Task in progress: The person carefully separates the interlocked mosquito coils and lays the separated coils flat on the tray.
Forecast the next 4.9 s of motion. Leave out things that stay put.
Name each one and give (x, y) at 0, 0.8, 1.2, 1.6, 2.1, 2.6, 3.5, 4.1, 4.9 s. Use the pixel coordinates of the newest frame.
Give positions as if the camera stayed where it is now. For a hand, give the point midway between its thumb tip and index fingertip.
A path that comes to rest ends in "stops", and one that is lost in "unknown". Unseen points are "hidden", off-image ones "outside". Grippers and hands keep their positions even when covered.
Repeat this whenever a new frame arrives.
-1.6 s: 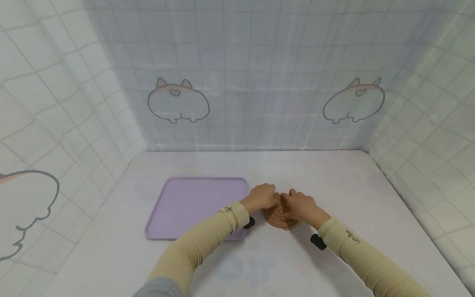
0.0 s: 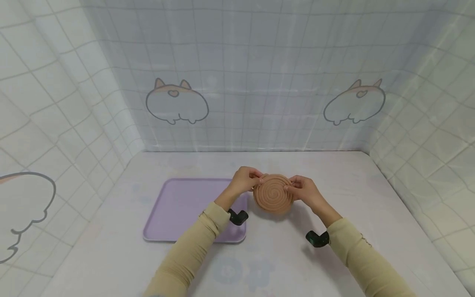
brown spiral mosquito coil: (273, 194) (266, 169) (262, 162) (259, 164) (256, 164) (255, 165) (257, 163) (259, 167) (253, 171)
brown spiral mosquito coil: (274, 195) (267, 170) (263, 163) (260, 165) (257, 166) (257, 166) (259, 165) (261, 169) (258, 175)
left hand: (258, 180) (243, 162) (237, 166) (234, 166) (230, 166) (229, 165) (233, 167) (237, 169) (240, 167)
right hand: (279, 187) (275, 168) (273, 164) (272, 168) (269, 171) (268, 172) (268, 171) (265, 169) (260, 174)

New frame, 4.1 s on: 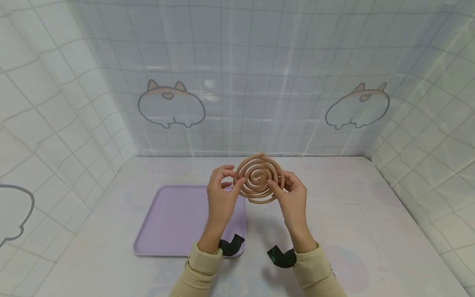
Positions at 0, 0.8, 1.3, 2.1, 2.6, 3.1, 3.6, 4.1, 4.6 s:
brown spiral mosquito coil: (258, 177) (252, 182) (250, 183) (253, 182) (251, 187) (246, 195) (246, 193) (250, 192) (246, 187)
brown spiral mosquito coil: (260, 179) (258, 186) (256, 187) (259, 185) (260, 189) (254, 196) (255, 196) (261, 194) (259, 191)
left hand: (234, 178) (238, 177) (237, 181) (238, 178) (234, 180) (251, 187) (243, 186) (232, 185) (225, 180)
right hand: (264, 178) (259, 184) (258, 185) (264, 181) (264, 182) (257, 188) (260, 187) (267, 182) (267, 184)

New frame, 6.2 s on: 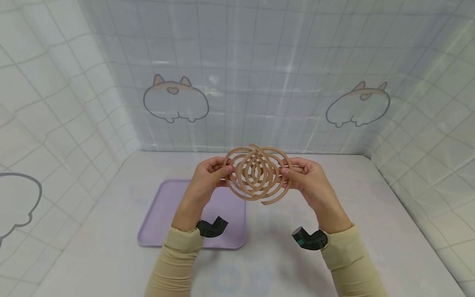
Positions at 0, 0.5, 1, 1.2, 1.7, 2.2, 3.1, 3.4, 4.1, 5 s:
brown spiral mosquito coil: (249, 172) (247, 180) (251, 189) (251, 192) (251, 193) (250, 180) (251, 173) (251, 172) (248, 176) (238, 168)
brown spiral mosquito coil: (266, 175) (261, 181) (264, 190) (264, 192) (265, 194) (263, 182) (263, 177) (265, 177) (266, 182) (266, 177)
left hand: (226, 167) (237, 168) (244, 175) (244, 176) (246, 177) (240, 166) (242, 166) (238, 163) (241, 166) (218, 162)
right hand: (274, 167) (268, 171) (253, 172) (252, 174) (254, 175) (255, 164) (256, 160) (258, 160) (259, 163) (272, 171)

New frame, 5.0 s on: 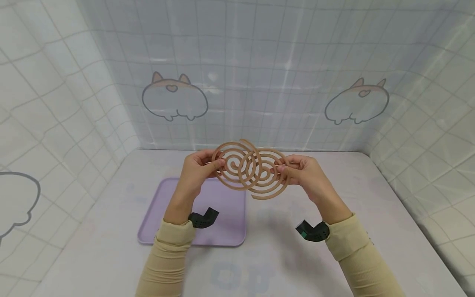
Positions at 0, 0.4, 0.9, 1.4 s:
brown spiral mosquito coil: (237, 164) (235, 164) (226, 161) hidden
left hand: (216, 159) (213, 158) (204, 157) unknown
right hand: (270, 167) (272, 164) (279, 162) unknown

